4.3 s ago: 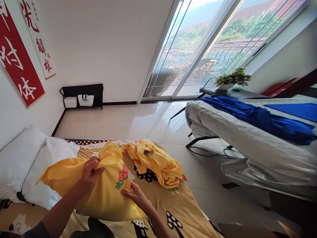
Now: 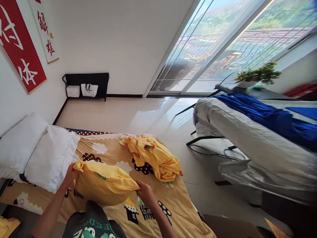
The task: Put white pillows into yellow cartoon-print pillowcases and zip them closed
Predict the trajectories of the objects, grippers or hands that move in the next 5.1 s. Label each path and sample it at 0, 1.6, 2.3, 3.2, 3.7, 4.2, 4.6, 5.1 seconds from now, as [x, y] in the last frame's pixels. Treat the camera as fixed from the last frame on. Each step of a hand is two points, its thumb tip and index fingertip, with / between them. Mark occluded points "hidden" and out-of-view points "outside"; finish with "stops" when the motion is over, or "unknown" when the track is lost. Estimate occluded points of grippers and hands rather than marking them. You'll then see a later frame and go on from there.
pillow in yellow cartoon-print pillowcase: [105, 183] [103, 177] [109, 175] [114, 186] [109, 184] [106, 185] [102, 188] [101, 187]
right hand: [135, 189]/[129, 185] [126, 168]/[124, 166] [130, 166]/[131, 166] [133, 176]/[135, 182] [133, 173]/[131, 177] [130, 170]/[129, 172] [119, 182]/[112, 171] [118, 176]/[118, 181]

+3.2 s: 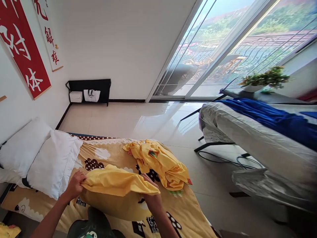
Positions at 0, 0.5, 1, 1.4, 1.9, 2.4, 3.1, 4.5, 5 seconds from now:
pillow in yellow cartoon-print pillowcase: [116, 192] [112, 190] [109, 191] [104, 193] [103, 192] [101, 195] [95, 190] [88, 201] [90, 201]
left hand: [84, 184]/[87, 183] [81, 183]/[86, 182] [78, 187]/[82, 185] [84, 188]/[81, 191] [95, 190]/[100, 175] [93, 188]/[95, 189] [86, 186]/[85, 189] [93, 193]/[94, 194] [92, 192]/[93, 197]
right hand: [135, 182]/[138, 187] [136, 179]/[134, 183] [133, 176]/[133, 179] [122, 188]/[115, 176] [121, 181]/[121, 187] [118, 193]/[112, 182] [120, 187]/[114, 184] [102, 192]/[101, 184] [110, 190]/[108, 194]

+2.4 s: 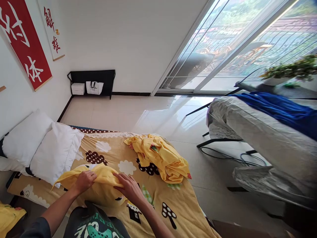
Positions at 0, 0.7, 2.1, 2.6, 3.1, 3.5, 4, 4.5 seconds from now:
pillow in yellow cartoon-print pillowcase: [102, 186] [95, 182] [89, 191] [90, 191] [89, 192] [84, 189] [85, 192] [87, 190]
left hand: [94, 179]/[95, 180] [87, 178]/[85, 181] [93, 184]/[95, 184] [93, 183]/[93, 187] [98, 182]/[95, 184] [93, 177]/[97, 177] [98, 186]/[95, 185] unknown
right hand: [118, 185]/[113, 174] [121, 180]/[115, 176] [102, 183]/[101, 176] [111, 182]/[108, 186] [109, 177]/[107, 170] [100, 179]/[101, 176] [103, 177]/[103, 177] [111, 178]/[114, 183]

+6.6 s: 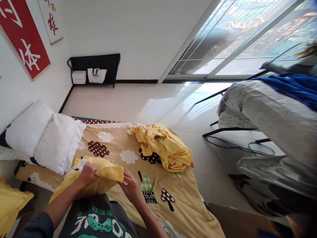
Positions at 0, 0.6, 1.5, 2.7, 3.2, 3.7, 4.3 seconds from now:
pillow in yellow cartoon-print pillowcase: [89, 178] [91, 180] [88, 178] [90, 174] [115, 152] [116, 174] [117, 166]
left hand: [99, 173]/[99, 175] [108, 175]/[107, 175] [94, 160]/[95, 162] [95, 152]/[89, 155] [73, 146]/[73, 145] [89, 181]/[90, 177] [119, 171]/[123, 169]
right hand: [116, 176]/[115, 180] [119, 170]/[120, 177] [112, 164]/[111, 169] [126, 174]/[131, 181] [158, 175]/[154, 178] [147, 196]/[147, 194] [128, 168]/[129, 162]

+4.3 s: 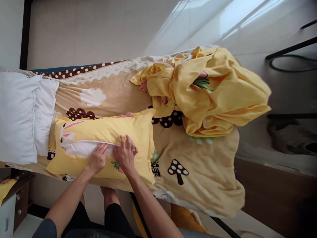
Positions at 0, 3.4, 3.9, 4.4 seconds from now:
pillow in yellow cartoon-print pillowcase: [102, 147] [106, 142] [104, 141] [102, 140]
right hand: [119, 147]/[121, 136] [151, 120]/[146, 118] [138, 131]/[134, 124] [151, 109]/[157, 110]

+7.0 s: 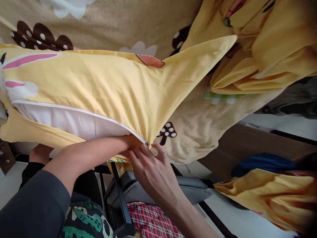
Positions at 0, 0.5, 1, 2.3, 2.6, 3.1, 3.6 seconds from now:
pillow in yellow cartoon-print pillowcase: [84, 99] [84, 98] [84, 98] hidden [80, 86] [73, 89] [50, 101]
right hand: [135, 154]/[132, 159] [145, 150]/[155, 139] [142, 136]/[133, 141] [56, 204]/[53, 201] [121, 148]/[124, 141] [142, 102]/[138, 99] [110, 99]/[109, 89]

